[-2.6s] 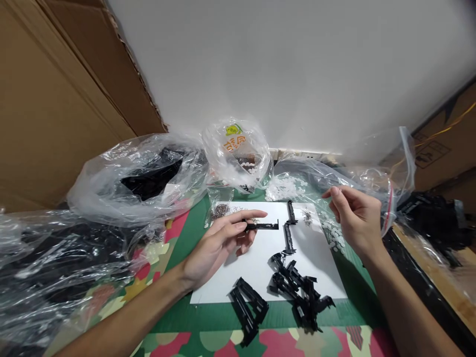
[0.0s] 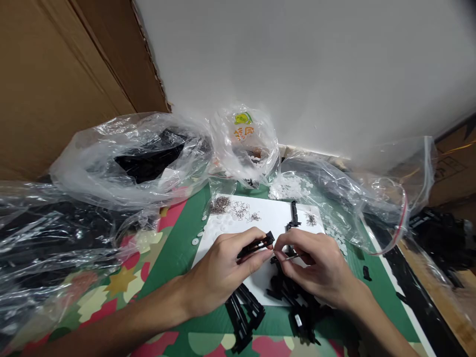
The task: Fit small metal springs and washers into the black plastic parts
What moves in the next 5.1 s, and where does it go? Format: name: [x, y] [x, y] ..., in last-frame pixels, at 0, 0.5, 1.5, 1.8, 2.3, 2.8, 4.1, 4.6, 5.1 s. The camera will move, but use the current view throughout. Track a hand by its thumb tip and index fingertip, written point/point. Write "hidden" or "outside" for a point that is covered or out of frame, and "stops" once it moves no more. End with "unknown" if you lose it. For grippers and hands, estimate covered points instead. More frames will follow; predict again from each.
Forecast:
long black plastic part: [257, 245] [254, 243] [255, 232] [251, 226] [264, 229] [270, 227] [274, 236] stops
thin metal rod tool: [292, 257] [289, 251] [306, 245] hidden hidden hidden [292, 280] hidden hidden
left hand: [269, 252]/[264, 257] [267, 246]/[261, 257] [260, 240]/[272, 245] [253, 225]/[275, 226] [269, 249]/[278, 224] [272, 240]/[274, 208] [271, 255]/[265, 259] [273, 251]/[272, 257] [275, 255]/[274, 256]
right hand: [284, 257]/[278, 257] [280, 252]/[276, 254] [279, 248]/[278, 252] [284, 243]/[282, 246] [286, 242]/[283, 245] [288, 233]/[284, 236] [291, 254]/[283, 265] [286, 255]/[279, 255] [282, 249]/[278, 251]

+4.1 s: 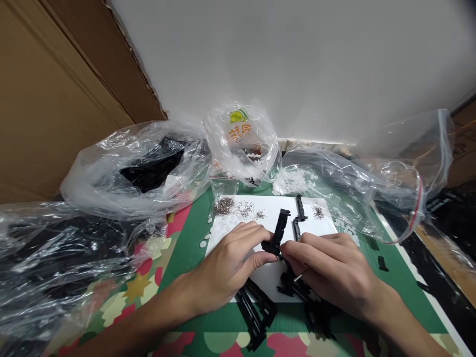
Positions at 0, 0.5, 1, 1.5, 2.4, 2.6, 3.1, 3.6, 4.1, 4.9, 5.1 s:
long black plastic part: [278, 233] [274, 230] [274, 231] [274, 233] [272, 242] [273, 239] [270, 229] [269, 241] [274, 238] stops
thin metal rod tool: [300, 277] hidden hidden hidden [310, 244] [309, 243] [305, 240] [304, 240] [304, 239] [312, 228] [308, 228]
left hand: [276, 253]/[271, 257] [277, 249]/[278, 255] [280, 253]/[280, 253] [282, 259]/[280, 260] [284, 267]/[284, 273] [283, 264]/[282, 274] [285, 255]/[277, 266] [281, 257]/[276, 250] [269, 240]/[275, 237] [270, 243]/[268, 242] [268, 243]/[267, 243]
right hand: [296, 250]/[289, 262] [291, 252]/[284, 253] [286, 247]/[283, 248] [284, 251]/[282, 250] [281, 250]/[283, 259] [279, 248]/[282, 255] [279, 255]/[279, 244] [278, 244]/[278, 243] [288, 236]/[285, 235] [301, 229]/[291, 237] [297, 231]/[291, 241]

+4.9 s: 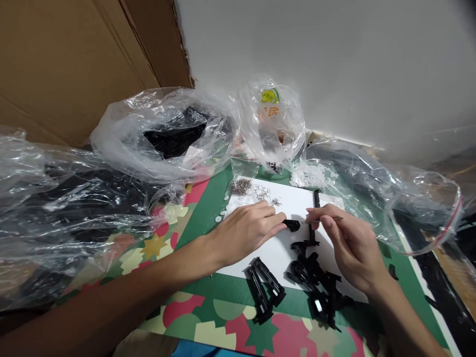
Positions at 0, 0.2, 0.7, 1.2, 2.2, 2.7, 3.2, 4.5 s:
long black plastic part: [290, 225] [291, 225] [292, 224] [292, 224] [293, 225] [273, 210] [249, 189] [258, 200]
thin metal rod tool: [335, 219] [330, 218] [325, 227] [324, 224] [322, 218] [366, 198] [300, 202] [287, 198]
left hand: [283, 227]/[280, 227] [281, 227]/[279, 228] [284, 226]/[283, 225] [286, 227]/[285, 223] [286, 228]/[285, 227] [284, 214]/[287, 214] [261, 169]/[256, 187] [272, 200]/[274, 200]
right hand: [322, 219]/[309, 224] [317, 220]/[308, 229] [314, 224]/[304, 231] [311, 224]/[300, 229] [311, 217]/[304, 229] [354, 199]/[339, 219] [294, 202]/[289, 201] [281, 199]/[279, 204]

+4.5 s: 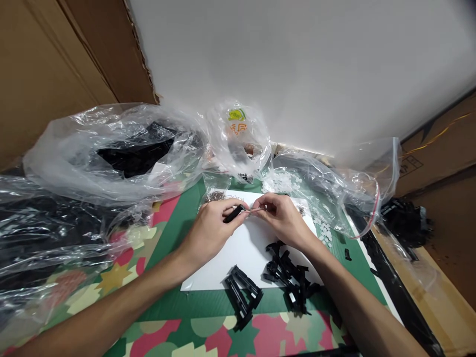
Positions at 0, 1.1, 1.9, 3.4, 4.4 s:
long black plastic part: [233, 213] [233, 213] [246, 223] [250, 226] [245, 226]
thin metal rod tool: [260, 208] [259, 210] hidden [262, 224] [262, 225]
left hand: [247, 212]/[248, 211] [249, 211]/[236, 227] [253, 212]/[257, 215] [259, 221]/[258, 205] [257, 214]/[262, 216]
right hand: [254, 210]/[253, 214] [251, 211]/[252, 216] [261, 209]/[258, 213] [267, 213]/[260, 218] [261, 213]/[257, 218]

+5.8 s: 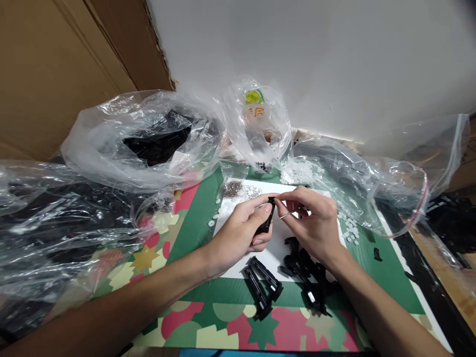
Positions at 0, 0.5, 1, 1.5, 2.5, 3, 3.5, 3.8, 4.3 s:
thin metal rod tool: [286, 215] [286, 215] [288, 215] [287, 216] [288, 224] stops
left hand: [277, 203]/[287, 206] [273, 202]/[269, 213] [275, 205]/[276, 212] [277, 206]/[279, 212] [280, 209]/[285, 205] [279, 209]/[286, 210] [280, 209]/[284, 211] [277, 211]/[282, 211] [276, 211]/[282, 206]
right hand: [281, 202]/[276, 205] [283, 201]/[273, 202] [281, 201]/[276, 204] [282, 203]/[278, 206] [284, 206]/[278, 215] stops

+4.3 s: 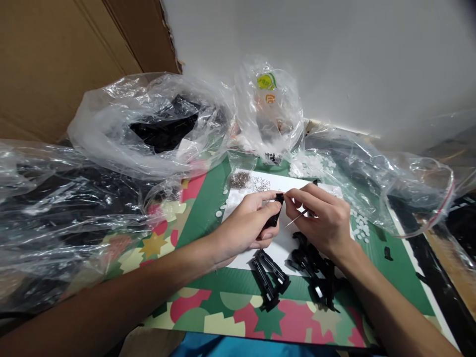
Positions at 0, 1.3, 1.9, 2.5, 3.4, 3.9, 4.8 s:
long black plastic part: [274, 211] [274, 214] [274, 214] [273, 211] [285, 198] [287, 208] [284, 217]
thin metal rod tool: [296, 218] [297, 224] [296, 226] [301, 219] [318, 221] [336, 195] [318, 197]
left hand: [286, 203]/[292, 199] [285, 206]/[298, 200] [286, 204]/[299, 197] [286, 202]/[297, 203] [274, 180]/[285, 192] [282, 216]/[283, 213] [267, 219]/[273, 226]
right hand: [294, 196]/[287, 206] [292, 199]/[288, 206] [291, 201]/[286, 206] [291, 196]/[285, 199] [307, 194]/[299, 196] [322, 191]/[313, 192] [303, 200]/[305, 217]

